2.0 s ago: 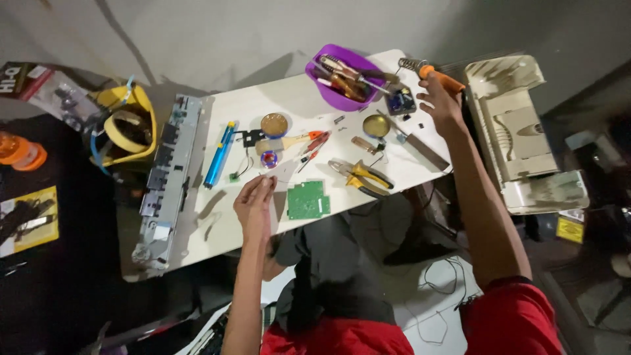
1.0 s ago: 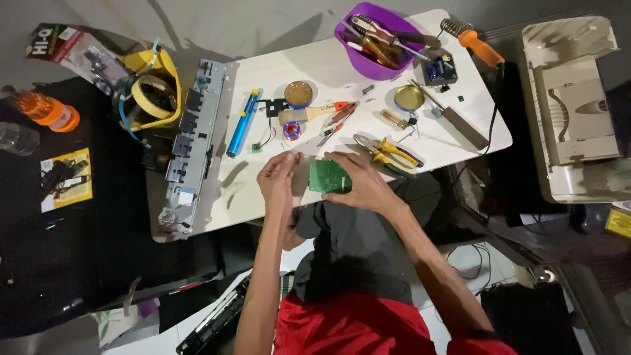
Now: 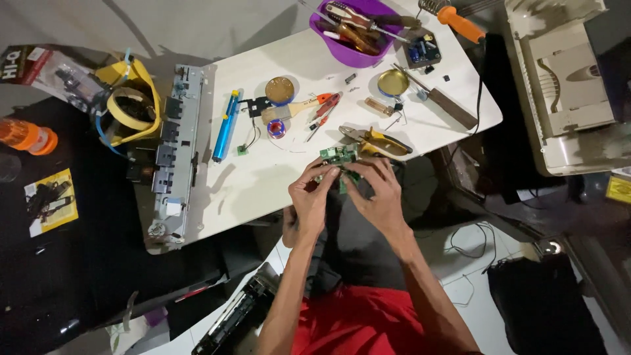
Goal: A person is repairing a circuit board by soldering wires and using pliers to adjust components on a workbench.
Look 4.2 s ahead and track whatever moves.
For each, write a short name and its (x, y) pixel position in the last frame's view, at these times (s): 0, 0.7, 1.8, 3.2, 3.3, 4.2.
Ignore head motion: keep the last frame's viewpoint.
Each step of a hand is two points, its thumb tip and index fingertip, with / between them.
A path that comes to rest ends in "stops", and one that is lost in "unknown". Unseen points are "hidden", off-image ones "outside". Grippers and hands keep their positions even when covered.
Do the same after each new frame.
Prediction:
green circuit board: (341, 166) (342, 173) (328, 165) (324, 162) stops
left hand: (335, 169)/(334, 165) (334, 173)/(334, 167) (333, 158)/(325, 140) (328, 149)/(323, 139) stops
right hand: (344, 175)/(344, 162) (354, 170)/(350, 166) (344, 142)/(344, 137) (332, 136)/(333, 129) (332, 135)/(332, 129) (331, 140)/(332, 137)

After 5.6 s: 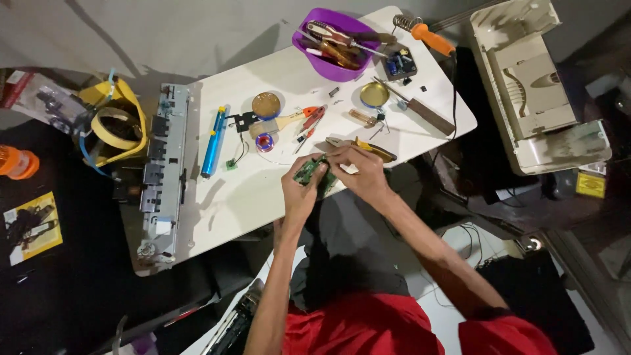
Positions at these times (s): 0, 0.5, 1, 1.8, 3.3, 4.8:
green circuit board: (314, 173) (318, 182) (328, 174) (322, 177) (330, 181) (330, 181)
left hand: (325, 166)/(321, 155) (327, 171)/(328, 162) (342, 168)/(341, 154) (336, 173)/(331, 159) (343, 178)/(340, 159) (344, 177)/(345, 158)
right hand: (331, 159)/(333, 162) (337, 170)/(344, 172) (345, 161)/(351, 165) (346, 167)/(340, 163) (350, 168)/(348, 163) (352, 168)/(353, 170)

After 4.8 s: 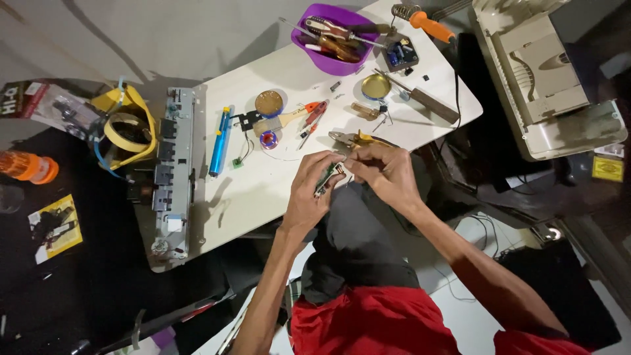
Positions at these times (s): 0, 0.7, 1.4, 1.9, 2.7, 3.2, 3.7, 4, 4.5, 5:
right hand: (351, 164)/(351, 166) (352, 161)/(352, 163) (352, 163)/(349, 163) (346, 166)/(350, 167) (350, 164)/(350, 162) (348, 165)/(350, 167) (349, 166)/(349, 167) (346, 165)/(348, 159) stops

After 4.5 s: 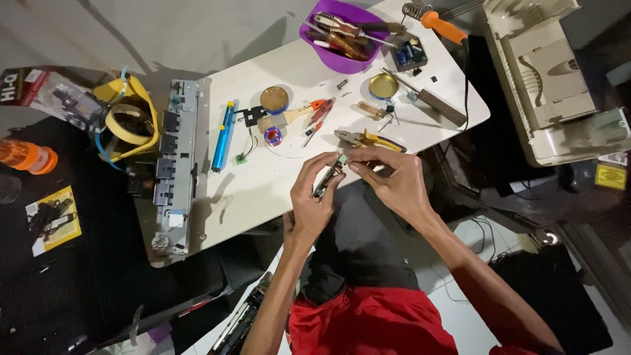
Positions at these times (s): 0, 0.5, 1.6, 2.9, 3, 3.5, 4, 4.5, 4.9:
green circuit board: (329, 176) (331, 175) (323, 158) stops
left hand: (343, 171)/(338, 153) (345, 171)/(339, 153) (332, 152)/(325, 138) (331, 153)/(325, 138) (332, 152)/(326, 138) (330, 152)/(327, 137) (331, 154)/(331, 142) (338, 151)/(333, 133) (338, 153)/(335, 138)
right hand: (351, 164)/(352, 153) (354, 162)/(352, 156) (337, 142)/(334, 140) (334, 139)/(334, 140) (334, 140)/(334, 141) (334, 141)/(335, 143) (335, 138)/(335, 144) (339, 138)/(341, 137) (344, 139)/(346, 143)

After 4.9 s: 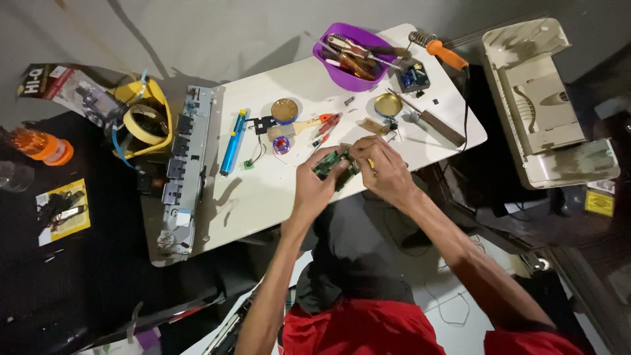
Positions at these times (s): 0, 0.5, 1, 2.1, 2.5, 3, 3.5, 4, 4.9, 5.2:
green circuit board: (333, 166) (339, 166) (339, 170) (337, 173) (335, 177) (338, 184) (340, 186) (338, 181) (337, 184) (337, 187)
left hand: (348, 164)/(345, 150) (350, 162)/(348, 147) (350, 163)/(346, 143) (345, 172)/(344, 155) (345, 177)/(345, 161) (346, 179)/(350, 166) (351, 181)/(355, 167) (354, 181)/(357, 166) (352, 183)/(355, 168) (349, 187)/(355, 172)
right hand: (354, 152)/(357, 156) (356, 147)/(360, 152) (354, 152)/(352, 153) (360, 158)/(358, 152) (360, 158)/(356, 153) (364, 168)/(358, 164) (372, 173)/(357, 166) (368, 173)/(361, 169) (365, 177)/(362, 173) (364, 177)/(359, 175)

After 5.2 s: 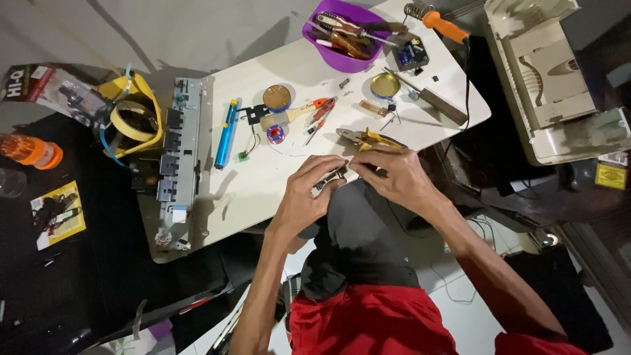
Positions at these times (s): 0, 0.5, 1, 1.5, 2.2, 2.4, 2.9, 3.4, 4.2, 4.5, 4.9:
left hand: (343, 178)/(348, 162) (342, 176)/(347, 159) (344, 176)/(352, 155) (346, 177)/(350, 167) (349, 175)/(348, 160) (346, 177)/(343, 159) (348, 174)/(346, 159) (350, 174)/(350, 160) (345, 171)/(349, 159) (343, 178)/(345, 162) (338, 177)/(331, 161)
right hand: (358, 166)/(353, 164) (353, 167)/(353, 164) (355, 161)/(350, 157) (359, 167)/(354, 160) (357, 167)/(359, 160) (354, 167)/(356, 161) (352, 163)/(354, 158) (356, 164)/(358, 162) (356, 167)/(353, 170) (351, 164)/(354, 163) (371, 161)/(369, 158)

